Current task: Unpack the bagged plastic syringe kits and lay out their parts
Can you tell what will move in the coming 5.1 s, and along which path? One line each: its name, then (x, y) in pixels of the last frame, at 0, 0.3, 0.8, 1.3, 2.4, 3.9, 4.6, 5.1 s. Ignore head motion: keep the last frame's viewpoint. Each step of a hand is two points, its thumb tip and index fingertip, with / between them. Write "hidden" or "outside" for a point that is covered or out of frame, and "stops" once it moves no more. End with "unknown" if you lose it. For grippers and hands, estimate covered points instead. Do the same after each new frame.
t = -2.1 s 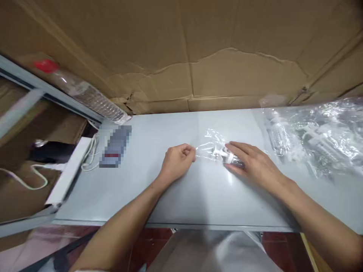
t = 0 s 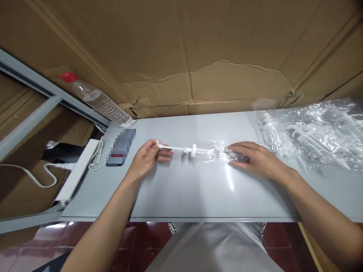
clear plastic bag: (222, 153) (225, 155) (224, 156) (226, 165) stops
clear syringe barrel: (206, 153) (221, 153) (190, 144) (209, 125) (210, 134) (207, 134) (207, 135) (204, 138)
white syringe plunger with collar: (175, 148) (188, 146) (156, 140) (177, 125) (189, 136) (184, 136) stops
short white nozzle: hidden hidden (206, 145) (224, 128) (222, 132) (223, 133) (222, 131) (220, 133)
left hand: (164, 143)/(162, 148) (179, 138)/(176, 142) (143, 133)/(142, 137) (165, 122)/(165, 123) (200, 142)/(197, 132) (196, 135)/(193, 129) (200, 136)/(190, 126) (197, 130)/(195, 140)
right hand: (235, 161)/(228, 149) (222, 167)/(219, 139) (229, 166)/(221, 150) (215, 133)/(214, 122) (216, 130)/(222, 143) (217, 121)/(232, 138) (220, 118)/(234, 139) (220, 121)/(234, 139)

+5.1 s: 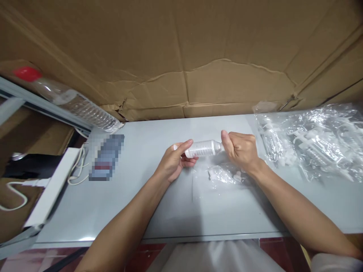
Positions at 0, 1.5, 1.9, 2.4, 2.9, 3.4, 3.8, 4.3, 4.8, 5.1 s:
clear syringe barrel: (203, 149) (184, 136) (161, 133) (141, 130) (169, 146) (182, 143) (188, 146) (173, 144) (156, 136) (148, 134)
white syringe plunger with collar: (179, 150) (158, 138) (141, 139) (116, 137) (146, 146) (145, 148) (133, 134) (134, 133) (133, 132) (131, 132)
short white nozzle: (222, 147) (204, 134) (187, 123) (181, 126) (178, 127) stops
left hand: (194, 139)/(192, 149) (171, 134)/(169, 130) (148, 125)/(152, 131) (128, 129)/(126, 129) (160, 150)/(159, 140) (147, 143)/(150, 143) (142, 136)/(130, 131) (143, 135)/(131, 131) (141, 135)/(127, 128) (136, 135)/(125, 129)
right hand: (222, 133)/(236, 150) (209, 128)/(212, 148) (186, 124)/(195, 130) (179, 130)/(186, 129) (172, 156)/(175, 154) (188, 152)/(189, 141) (196, 151)/(192, 143) (183, 145)/(172, 139) (165, 129)/(156, 131) (154, 125)/(145, 128)

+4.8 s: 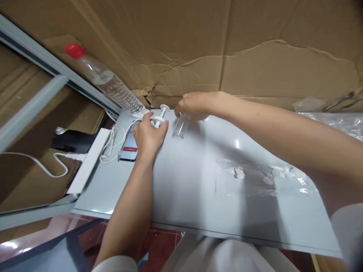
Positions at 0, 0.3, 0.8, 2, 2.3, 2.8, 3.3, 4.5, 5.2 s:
clear plastic bag: (260, 178) (260, 178) (260, 178) (260, 178) (260, 178) (260, 178) (260, 178) (247, 171) (235, 160)
clear syringe barrel: (181, 125) (172, 122) (173, 121) (176, 121) (172, 119) stops
white syringe plunger with collar: (159, 119) (156, 118) (157, 118) (160, 111) (159, 112) (158, 112) (168, 125) stops
short white nozzle: (206, 119) (206, 119) (206, 119) (200, 117) (199, 116) (180, 112) (182, 115) stops
short white nozzle: hidden hidden hidden hidden hidden hidden (244, 175) (227, 171) (188, 122)
left hand: (166, 123)/(153, 114) (161, 122)/(151, 115) (162, 122)/(151, 112) (183, 131)/(177, 116) (177, 128)/(174, 120) (177, 129)/(172, 118) (180, 132)/(174, 121) (228, 174)/(225, 170) (188, 126)/(182, 122)
right hand: (192, 119)/(181, 120) (180, 114)/(169, 116) (183, 112)/(168, 113) (195, 117)/(183, 105) (203, 118)/(199, 117) (185, 114)/(182, 111) unknown

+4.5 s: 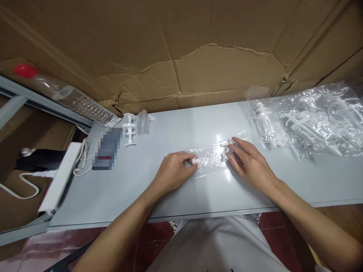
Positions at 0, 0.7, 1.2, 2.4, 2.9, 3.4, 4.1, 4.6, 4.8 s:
clear plastic bag: (213, 157) (202, 149) (206, 151) (201, 152) (199, 152) (206, 151) stops
short white nozzle: (195, 160) (155, 123) stops
short white nozzle: hidden hidden (199, 153) (176, 155) (153, 131) stops
left hand: (196, 163)/(195, 161) (156, 127)/(151, 124) (198, 158)/(201, 155) (172, 154)/(172, 155) (152, 133)/(151, 130) (194, 157)/(197, 156) (211, 154)/(209, 149) (204, 150)/(209, 148) (205, 151)/(208, 146)
right hand: (231, 156)/(228, 146) (225, 140)/(224, 132) (224, 145)/(221, 136) (219, 146)/(219, 139) (221, 145)/(220, 134) (220, 147)/(220, 135) (215, 150)/(212, 148) (216, 153)/(208, 151) (216, 151)/(208, 148)

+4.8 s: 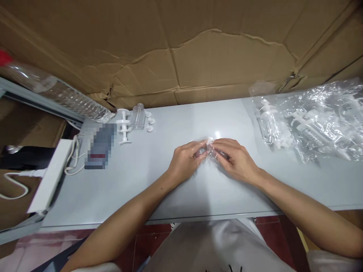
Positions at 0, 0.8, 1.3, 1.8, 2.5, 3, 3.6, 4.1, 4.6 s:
clear plastic bag: (209, 151) (207, 137) (202, 141) (209, 149) (217, 139) (213, 141) (214, 142) (213, 144) (213, 145)
long white nozzle: hidden hidden hidden hidden (192, 148) (186, 144) (193, 147) (168, 153) (135, 135)
left hand: (205, 151)/(208, 146) (146, 139)/(139, 142) (161, 136)/(158, 136) (189, 155)/(187, 155) (183, 150)/(174, 149) (186, 153)/(185, 141) (190, 155)/(193, 146) (165, 156)/(170, 152) (143, 136)/(138, 125)
right hand: (216, 152)/(207, 148) (224, 144)/(220, 138) (218, 155)/(222, 134) (237, 141)/(232, 138) (253, 118)/(256, 110) (242, 127)/(243, 113) (215, 149)/(212, 140) stops

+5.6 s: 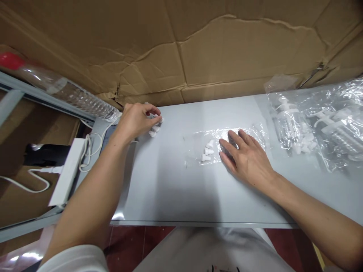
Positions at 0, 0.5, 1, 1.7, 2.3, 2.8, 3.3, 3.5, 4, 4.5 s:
clear plastic bag: (222, 146) (223, 145) (227, 146) (227, 148) (226, 148) (227, 148) (226, 148) (230, 146) (226, 148) (226, 148)
long white nozzle: (206, 158) (206, 158) (194, 158) (161, 125) stops
long white nozzle: (209, 151) (209, 151) (209, 151) (209, 151) (209, 151) (209, 151) (209, 151) (207, 153) (158, 134) (156, 131)
left hand: (161, 118)/(159, 117) (190, 160)/(192, 162) (194, 160)/(193, 156) (164, 125)/(162, 123) (160, 128)/(160, 122) (158, 124)/(160, 126) (191, 160)/(194, 160) (203, 158)/(206, 151) (159, 138)/(158, 134) (160, 132)/(157, 129)
right hand: (224, 153)/(221, 142) (222, 154)/(220, 142) (217, 158)/(218, 144) (218, 157)/(219, 144) (219, 157)/(219, 144) (219, 157)/(219, 144) (218, 158)/(215, 145) stops

